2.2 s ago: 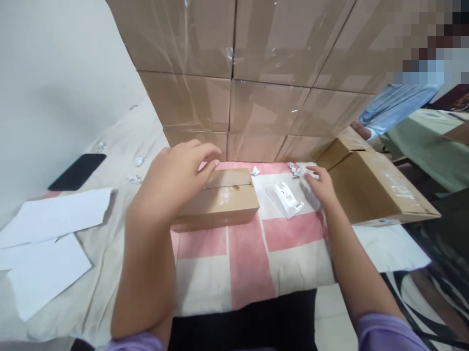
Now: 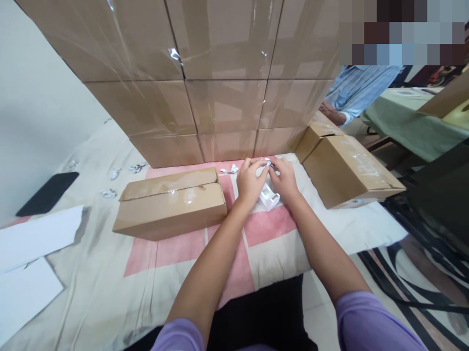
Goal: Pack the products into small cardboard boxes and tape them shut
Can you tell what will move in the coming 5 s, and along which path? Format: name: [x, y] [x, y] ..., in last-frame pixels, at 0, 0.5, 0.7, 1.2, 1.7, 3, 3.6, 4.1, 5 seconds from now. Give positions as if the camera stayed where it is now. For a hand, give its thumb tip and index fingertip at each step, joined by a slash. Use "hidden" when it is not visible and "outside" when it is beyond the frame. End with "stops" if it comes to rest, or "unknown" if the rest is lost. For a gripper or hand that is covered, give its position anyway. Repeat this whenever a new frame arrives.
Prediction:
crumpled white paper scrap: [266, 164] [266, 165] [266, 165] [266, 169] [268, 170] [265, 174] [279, 170] [267, 169] [252, 167]
left hand: [267, 168]/[268, 163] [261, 167]/[263, 162] [260, 167]/[262, 162] [266, 168]/[270, 166] [266, 169]/[269, 169] [260, 172]/[263, 174] [245, 166]/[247, 172] [264, 172]/[264, 173] [245, 164]/[247, 172]
right hand: [270, 167]/[265, 163] [271, 165]/[266, 165] [269, 167]/[268, 167] [269, 169]/[263, 166] [271, 169]/[267, 164] [266, 172]/[264, 170] [282, 165]/[280, 167] [271, 168]/[271, 162] [264, 173]/[266, 176]

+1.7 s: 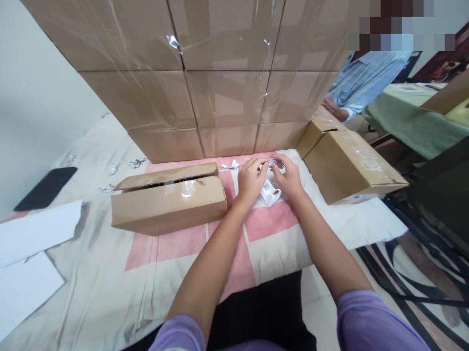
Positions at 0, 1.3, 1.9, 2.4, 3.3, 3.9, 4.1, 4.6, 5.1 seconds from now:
crumpled white paper scrap: [270, 164] [267, 168] [280, 164] [268, 164] [252, 162] [251, 164] [251, 163] [237, 161] [253, 151]
small piece of clear tape: hidden hidden hidden hidden [265, 168] [264, 168] [265, 168] [288, 163] [287, 157]
left hand: [267, 164]/[270, 164] [261, 167]/[264, 169] [246, 161]/[248, 167] [265, 168]/[265, 168] [246, 159]/[248, 167] [261, 166]/[249, 162] [262, 166]/[251, 163] [245, 163]/[236, 162] [252, 157]/[255, 154]
right hand: [272, 164]/[268, 159] [267, 167]/[265, 165] [283, 160]/[282, 163] [272, 163]/[272, 157] [265, 168]/[268, 171] [268, 169]/[267, 171] [268, 168]/[268, 172] [289, 160]/[288, 164] [292, 153]/[287, 161]

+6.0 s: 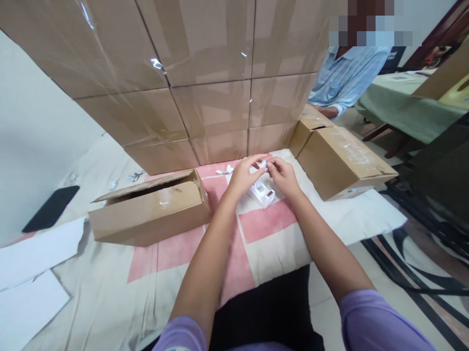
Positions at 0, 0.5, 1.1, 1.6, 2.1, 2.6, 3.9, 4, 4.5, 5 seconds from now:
left hand: [265, 169]/[268, 156] [263, 167]/[270, 165] [261, 164]/[262, 168] [261, 166]/[261, 175] [262, 167]/[258, 179] [258, 171]/[255, 179] [258, 174]/[256, 176] [257, 173]/[256, 176] [259, 174]/[256, 174] [259, 173]/[256, 180]
right hand: [267, 163]/[267, 169] [269, 162]/[268, 172] [271, 161]/[271, 159] [266, 165]/[267, 169] [262, 169]/[264, 173] [261, 172]/[261, 175] [261, 174]/[257, 176] [261, 173]/[258, 175] [259, 172]/[259, 175] [261, 170]/[264, 173]

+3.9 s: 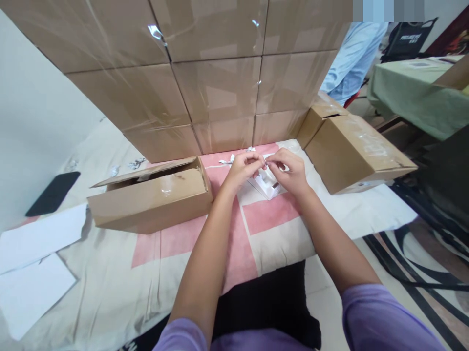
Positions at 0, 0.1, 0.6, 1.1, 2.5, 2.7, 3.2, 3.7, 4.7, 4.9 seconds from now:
small cardboard box: [152, 196] [152, 196] [152, 196] [152, 196] [182, 201] [185, 202] [183, 202] [183, 203] [174, 206] [174, 206]
small piece of clear tape: [265, 161] [265, 160] [265, 159] [267, 157] [220, 207] stops
left hand: [265, 163]/[263, 166] [265, 162]/[263, 165] [266, 164]/[264, 163] [267, 162]/[263, 170] [194, 187]/[190, 171] [198, 190]/[193, 173] [200, 191]/[195, 174] [170, 185]/[186, 178] [155, 206]/[156, 200] [149, 201]/[151, 202]
right hand: [269, 163]/[265, 165] [269, 163]/[265, 165] [267, 161]/[267, 164] [269, 159]/[271, 163] [221, 209]/[223, 208] [219, 211]/[223, 209] [219, 210]/[224, 207] [221, 205]/[218, 194] stops

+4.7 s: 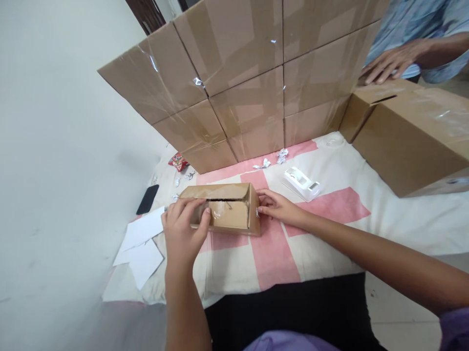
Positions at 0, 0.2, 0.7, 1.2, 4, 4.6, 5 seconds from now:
small cardboard box with tabbed flaps: hidden hidden hidden hidden [178, 134] [112, 115] [91, 155]
red snack bag: [178, 162] [178, 162] [178, 162] [178, 162] hidden [122, 148] [110, 204]
left hand: [205, 209]/[206, 204] [201, 205]/[203, 206] [200, 201]/[204, 201] [207, 214]/[214, 213] unknown
right hand: [257, 210]/[252, 197] [257, 210]/[251, 196] [250, 233]/[236, 217] [241, 230]/[233, 216] [166, 141]/[169, 131] [123, 140]/[129, 133] [127, 189]/[119, 184]

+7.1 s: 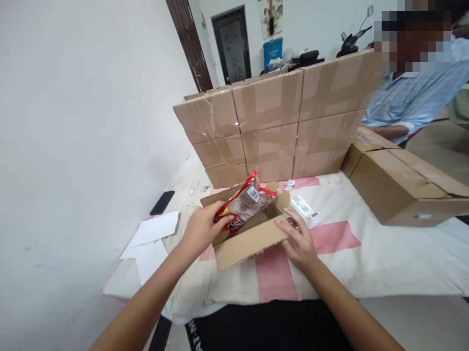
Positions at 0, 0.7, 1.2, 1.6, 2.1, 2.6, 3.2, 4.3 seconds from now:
small cardboard box with tabbed flaps: [245, 229] [241, 231] [243, 225] [247, 226] [247, 216] [245, 212] stops
red snack bag: [245, 204] [238, 230] hidden hidden hidden hidden hidden hidden
left hand: [232, 215]/[228, 214] [208, 228]/[221, 215] [213, 210]/[223, 205] [235, 235]/[236, 214] [238, 229]/[240, 212] [249, 221]/[252, 202] [318, 222]/[299, 195] [317, 221]/[296, 194]
right hand: [285, 236]/[276, 223] [284, 244]/[275, 237] [276, 226]/[275, 216] [277, 214]/[286, 205] [319, 201]/[312, 204] [310, 200]/[311, 213] [310, 209]/[313, 211] [311, 216]/[319, 224]

